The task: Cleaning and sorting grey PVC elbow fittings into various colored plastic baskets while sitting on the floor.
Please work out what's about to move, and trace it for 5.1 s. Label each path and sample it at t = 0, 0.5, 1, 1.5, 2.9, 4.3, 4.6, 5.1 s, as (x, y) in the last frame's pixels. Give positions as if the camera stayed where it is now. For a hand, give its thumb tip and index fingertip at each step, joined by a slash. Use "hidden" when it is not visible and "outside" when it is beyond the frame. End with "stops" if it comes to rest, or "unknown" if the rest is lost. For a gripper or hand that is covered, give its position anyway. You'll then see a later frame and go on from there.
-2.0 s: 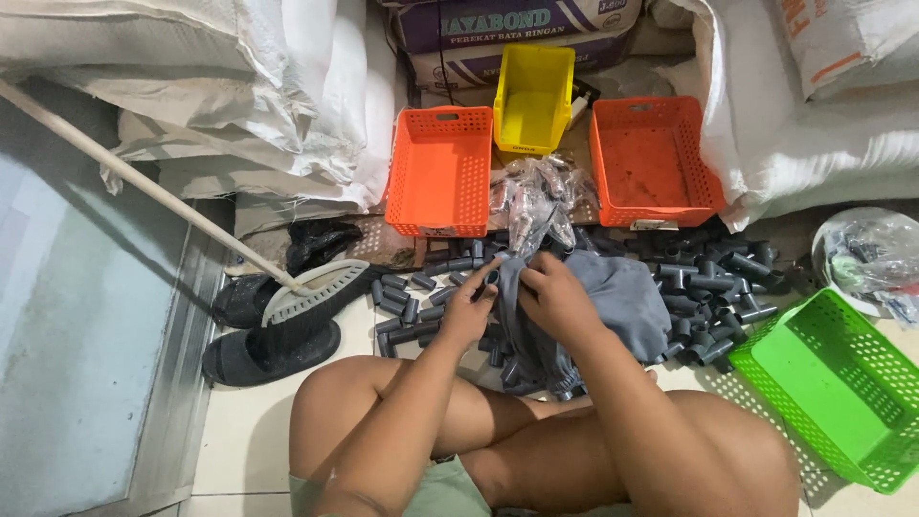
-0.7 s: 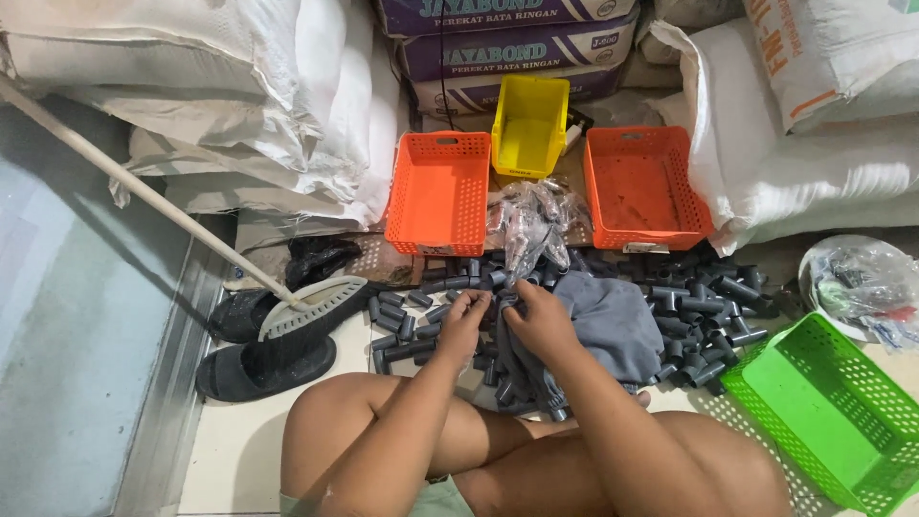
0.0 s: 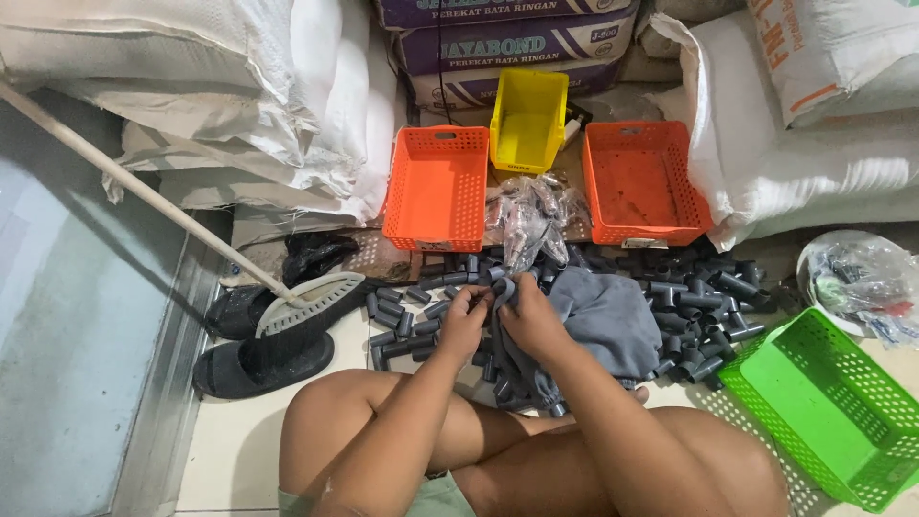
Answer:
grey cloth: (595, 322) (591, 316) (594, 319) (559, 292) (597, 316) (589, 311) stops
right hand: (506, 304)/(511, 281) (518, 294)/(516, 266) (522, 297)/(515, 291) (569, 268)/(564, 261) (520, 308)/(519, 296) (507, 325)/(494, 309) (501, 314)/(487, 307) (500, 308)/(490, 301)

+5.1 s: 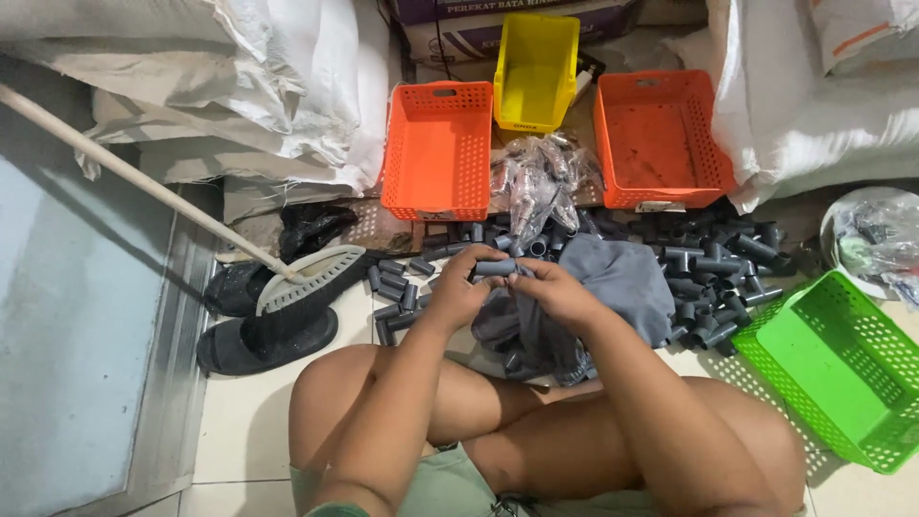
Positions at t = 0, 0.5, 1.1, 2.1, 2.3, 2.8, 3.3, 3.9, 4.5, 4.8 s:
grey cloth: (606, 284) (604, 290) (603, 290) (604, 289) (603, 289) (605, 290) (611, 287) (618, 282) (624, 289) (613, 298)
grey PVC fitting: (494, 269) (491, 255) (489, 255) (494, 254) (499, 258) (501, 261) (495, 259) (449, 130) (483, 130) (480, 115)
left hand: (504, 274)/(502, 255) (493, 253)/(488, 241) (487, 257)/(486, 239) (497, 261)/(493, 246) (509, 270)/(498, 248) (507, 268)/(498, 273) (508, 261)/(501, 264) (447, 120)/(452, 139) (473, 131)/(467, 151) (434, 124)/(433, 131)
right hand: (512, 279)/(502, 272) (503, 283)/(497, 275) (499, 285)/(498, 272) (508, 269)/(495, 252) (518, 262)/(500, 245) (512, 277)/(507, 254) (501, 278)/(519, 254) (521, 266)/(537, 259) (522, 286)/(535, 267) (568, 262)/(584, 248)

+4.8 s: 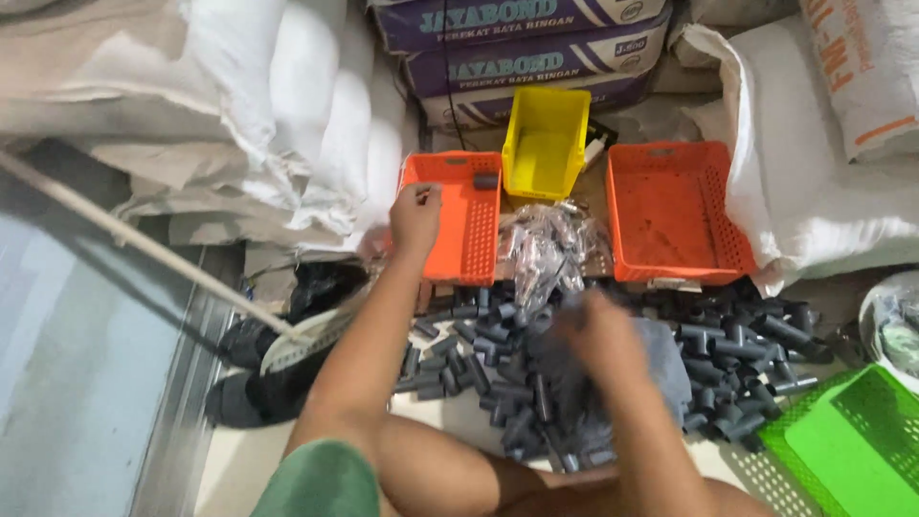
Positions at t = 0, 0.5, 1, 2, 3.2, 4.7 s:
grey cloth: (610, 373) (644, 380) (628, 392) (604, 370) (602, 359) (602, 362)
grey PVC fitting: hidden hidden (426, 318) (478, 339) (466, 326) (470, 333)
left hand: (433, 186)/(434, 191) (435, 366)/(429, 345) (438, 348)/(431, 336) (494, 337)/(496, 330) (465, 323)/(473, 317) (490, 333)/(476, 333)
right hand: (564, 333)/(583, 316) (663, 300)/(682, 303) (625, 319)/(645, 303) (500, 366)/(492, 341) (528, 307)/(527, 300) (488, 339)/(501, 318)

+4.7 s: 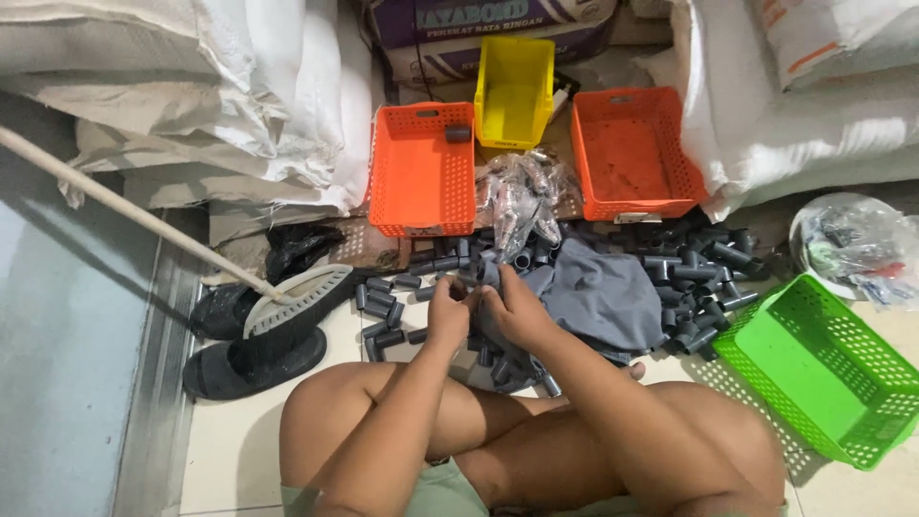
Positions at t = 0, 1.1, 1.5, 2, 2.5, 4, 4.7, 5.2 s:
grey PVC fitting: (461, 289) (474, 285) (471, 283) (462, 285) (439, 287) (468, 295) (462, 288) (463, 284)
left hand: (480, 286)/(466, 288) (488, 289)/(482, 280) (481, 290)/(480, 277) (458, 277)/(464, 266) (452, 281)/(422, 269) (477, 290)/(480, 291) (462, 276)/(463, 274) (475, 281)/(472, 273)
right hand: (482, 285)/(491, 269) (487, 281)/(493, 287) (495, 279)/(494, 279) (498, 275)/(516, 264) (511, 264)/(508, 267) (492, 307)/(492, 277) (487, 304)/(491, 287) (484, 306)/(483, 285)

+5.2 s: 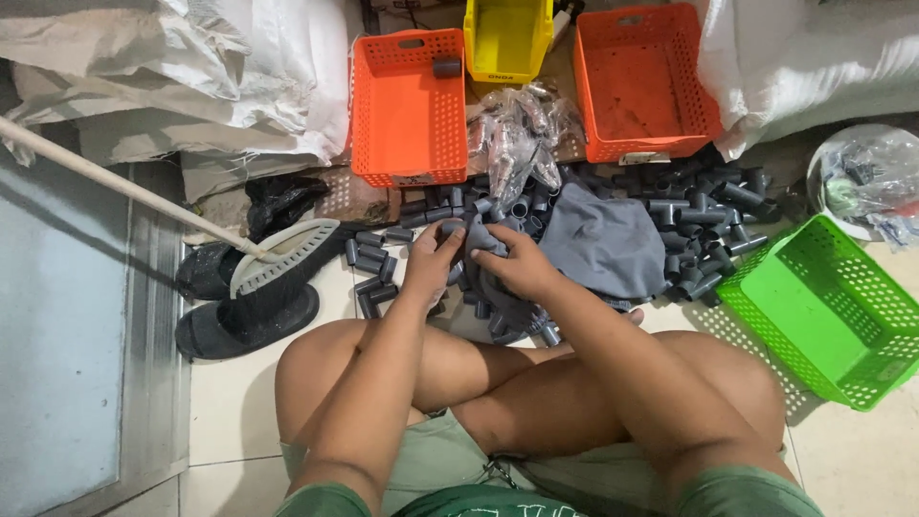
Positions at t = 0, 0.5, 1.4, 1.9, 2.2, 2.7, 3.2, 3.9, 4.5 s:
grey PVC fitting: (451, 231) (459, 239) (459, 240) (455, 236) (459, 234) (460, 214) (459, 232) (456, 229) (463, 233)
right hand: (473, 255)/(472, 232) (504, 259)/(481, 243) (488, 254)/(482, 236) (479, 251)/(477, 242) (491, 245)/(482, 227) (532, 196)/(531, 185) (479, 230)/(470, 209) (472, 244)/(479, 215) (481, 229)/(483, 227)

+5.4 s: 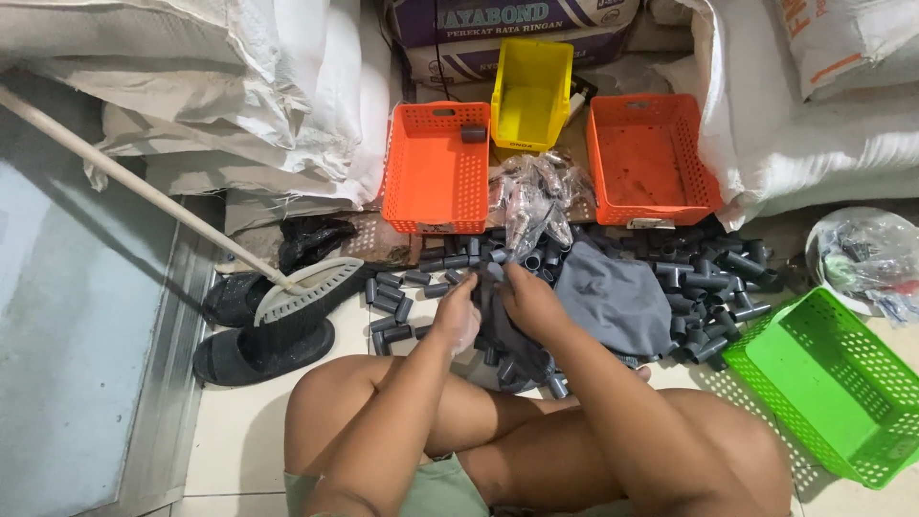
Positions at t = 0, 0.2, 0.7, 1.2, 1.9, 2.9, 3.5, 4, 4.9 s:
grey PVC fitting: (480, 284) (481, 280) (475, 278) (478, 281) (480, 285) (474, 285) (495, 295) (472, 281) (482, 279)
left hand: (482, 265)/(488, 260) (491, 282)/(490, 267) (491, 278)/(487, 278) (481, 281)/(487, 278) (484, 279)/(488, 288) (492, 287)/(495, 281) (498, 286)/(500, 280) (482, 278)/(480, 275) (488, 281)/(491, 268)
right hand: (505, 287)/(506, 283) (508, 279)/(511, 261) (491, 292)/(488, 262) (493, 293)/(495, 275) (505, 295)/(499, 281) (481, 287)/(477, 250) (511, 265)/(510, 275) (488, 278)/(484, 254) (508, 270)/(497, 269)

